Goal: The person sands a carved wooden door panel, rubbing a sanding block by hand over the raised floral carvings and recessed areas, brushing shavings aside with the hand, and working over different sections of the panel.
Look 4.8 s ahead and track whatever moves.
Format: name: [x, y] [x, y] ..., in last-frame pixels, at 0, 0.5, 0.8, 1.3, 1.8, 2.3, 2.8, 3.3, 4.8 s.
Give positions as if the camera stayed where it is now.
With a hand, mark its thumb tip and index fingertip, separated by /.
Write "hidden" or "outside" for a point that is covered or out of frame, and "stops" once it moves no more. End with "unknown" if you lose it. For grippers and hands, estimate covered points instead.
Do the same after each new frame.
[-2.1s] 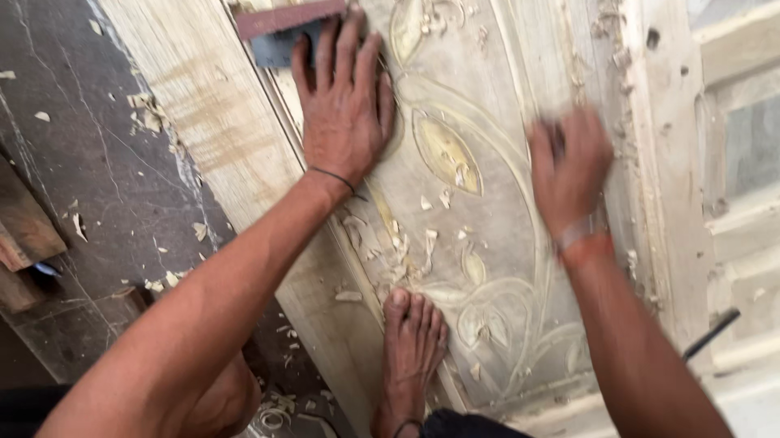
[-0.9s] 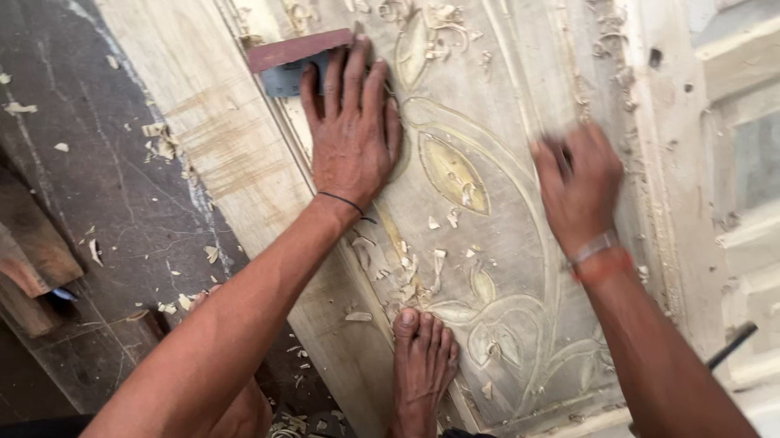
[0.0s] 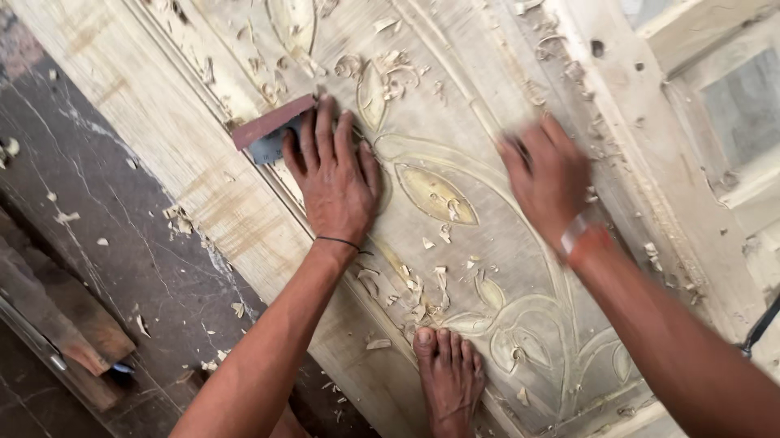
small folded maroon sandpaper piece: [518, 148] [510, 135] [541, 190] [532, 170] [527, 152] [536, 170] [535, 180] [529, 163] [544, 160]
left hand: [365, 144]/[344, 113] [362, 144]/[344, 113] [362, 142]/[344, 112] [361, 141]/[341, 111] [362, 141]/[342, 110] [362, 141]/[343, 111] [362, 143]/[342, 113] [362, 137]/[341, 105] [368, 117]/[341, 84]
right hand: [500, 142]/[512, 144] [499, 144]/[511, 146] [513, 168]/[537, 177] [513, 170]/[529, 175] [511, 166]/[525, 163] [509, 155]/[529, 160] [510, 159]/[527, 163] [508, 153]/[526, 155] [525, 160]/[541, 167]

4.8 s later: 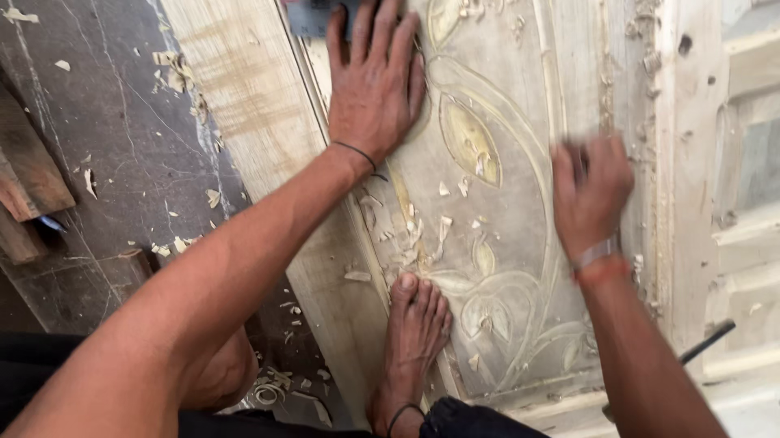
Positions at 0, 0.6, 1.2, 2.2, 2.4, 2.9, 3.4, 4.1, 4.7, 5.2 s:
small folded maroon sandpaper piece: [576, 156] [588, 200] [490, 190] [500, 137] [501, 141] [499, 101] [502, 109] [495, 179] [486, 152] [512, 175]
left hand: [430, 42]/outside [440, 81]/[463, 39] [501, 182]/[495, 184] [496, 138]/[509, 132] [486, 140]/[509, 131] [489, 122]/[506, 114] [486, 133]/[500, 122] [475, 184]/[497, 178] [473, 159]/[488, 146] [495, 184]/[510, 173]
right hand: [558, 150]/[570, 161] [581, 195]/[589, 195] [522, 241]/[532, 213] [598, 212]/[604, 203] [602, 213]/[605, 205] [600, 216]/[600, 210] [602, 218]/[601, 215] [603, 219]/[602, 209] stops

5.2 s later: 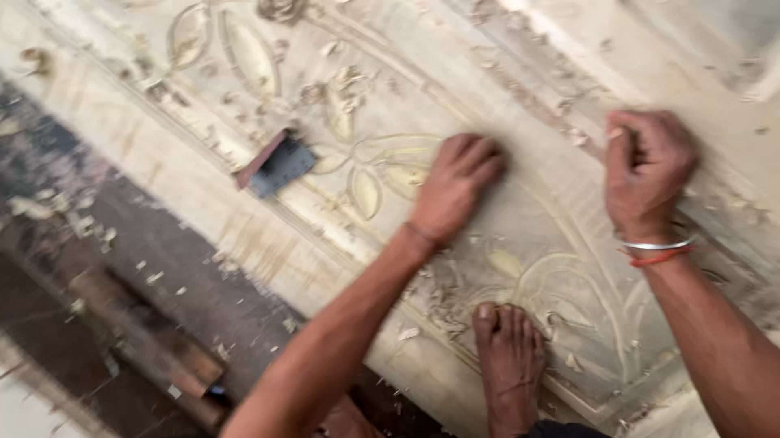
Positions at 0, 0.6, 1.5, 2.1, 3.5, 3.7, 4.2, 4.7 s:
small folded maroon sandpaper piece: [497, 158] [480, 145] [369, 142] [356, 142] [357, 142] [370, 127] [362, 135] [397, 121]
left hand: [488, 175]/[494, 157] [478, 168]/[489, 146] [368, 147]/[367, 135] [352, 144]/[352, 133] [366, 142]/[364, 134] [362, 128]/[367, 118] [374, 132]/[374, 123] [379, 128]/[388, 116]
right hand: [624, 131]/[617, 124] [622, 129]/[612, 122] [624, 121]/[611, 114] [638, 108]/[625, 100] [653, 117]/[641, 108] [657, 122]/[642, 108] [653, 110]/[644, 104] [654, 106]/[638, 95]

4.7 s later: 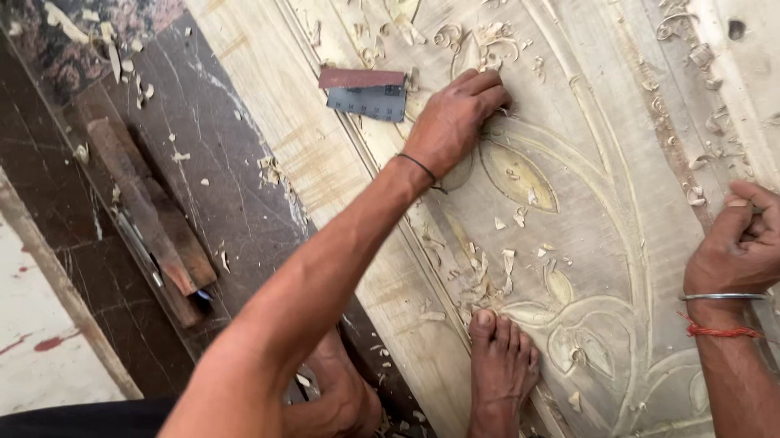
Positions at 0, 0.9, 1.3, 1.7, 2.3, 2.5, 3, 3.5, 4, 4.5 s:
small folded maroon sandpaper piece: [498, 109] [466, 106] [507, 179] [492, 181] [507, 107] [533, 113] [513, 105] [521, 106] [507, 100] [543, 114]
left hand: [477, 109]/[492, 101] [469, 101]/[478, 92] [502, 182]/[507, 170] [456, 195]/[442, 158] [406, 147]/[397, 145] stops
right hand: [749, 203]/[738, 186] [749, 204]/[735, 181] [563, 194]/[565, 167] [485, 192]/[480, 178] [516, 109]/[508, 106] [519, 105]/[509, 102] [520, 105]/[514, 100] [519, 101]/[509, 97] [518, 108]/[516, 104] [512, 118]/[525, 117]

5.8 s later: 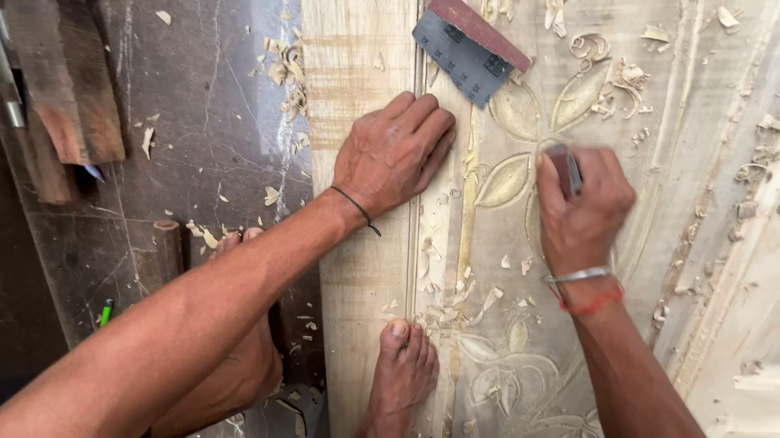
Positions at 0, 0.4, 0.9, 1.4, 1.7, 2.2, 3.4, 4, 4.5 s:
small folded maroon sandpaper piece: [564, 169] [559, 165] [559, 165] [562, 174] [565, 170] [584, 134] [576, 232] [574, 220] [564, 198]
right hand: [542, 154]/[557, 161] [542, 153]/[555, 155] [541, 161]/[556, 158] [543, 155]/[557, 152] [544, 147]/[558, 145] [558, 137]/[576, 137] [555, 230]/[571, 234] [551, 213]/[575, 227] [545, 202]/[573, 228]

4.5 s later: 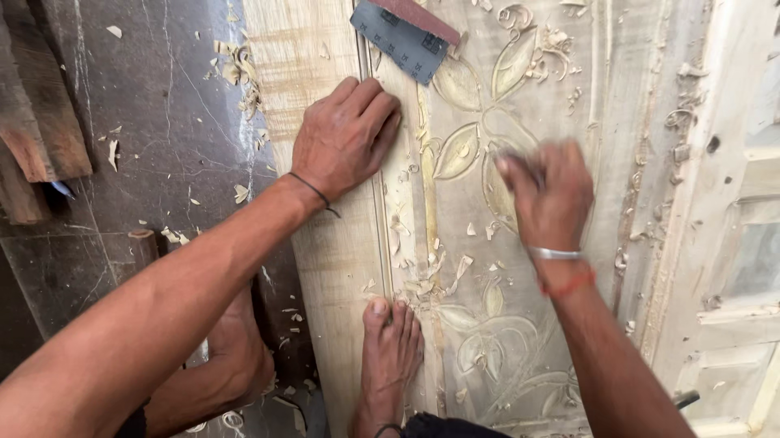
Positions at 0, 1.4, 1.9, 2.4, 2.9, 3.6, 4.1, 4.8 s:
small folded maroon sandpaper piece: [519, 167] [530, 173] [518, 151] [535, 198] [538, 227] [532, 194] [546, 246] [544, 228]
right hand: [503, 173]/[531, 194] [514, 171]/[537, 186] [503, 165]/[529, 172] [512, 190]/[531, 194] [517, 209]/[551, 221] [513, 185]/[535, 192] [523, 223]/[541, 227] [526, 223]/[540, 219]

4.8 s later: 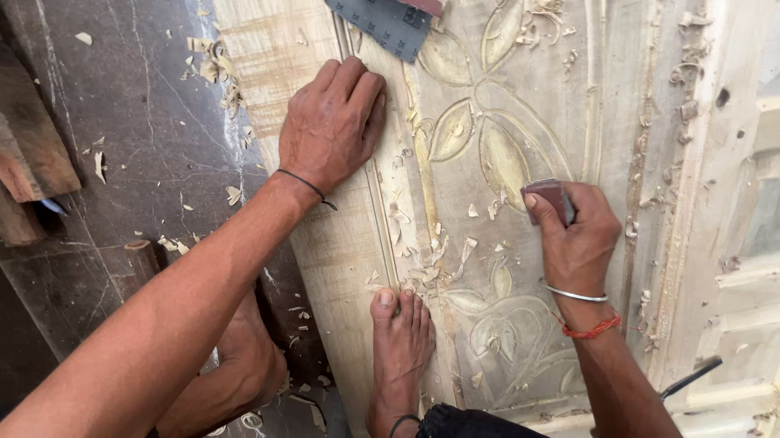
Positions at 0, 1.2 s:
small folded maroon sandpaper piece: [547, 201] [536, 189]
right hand: [528, 197]/[542, 192] [510, 161]/[527, 163]

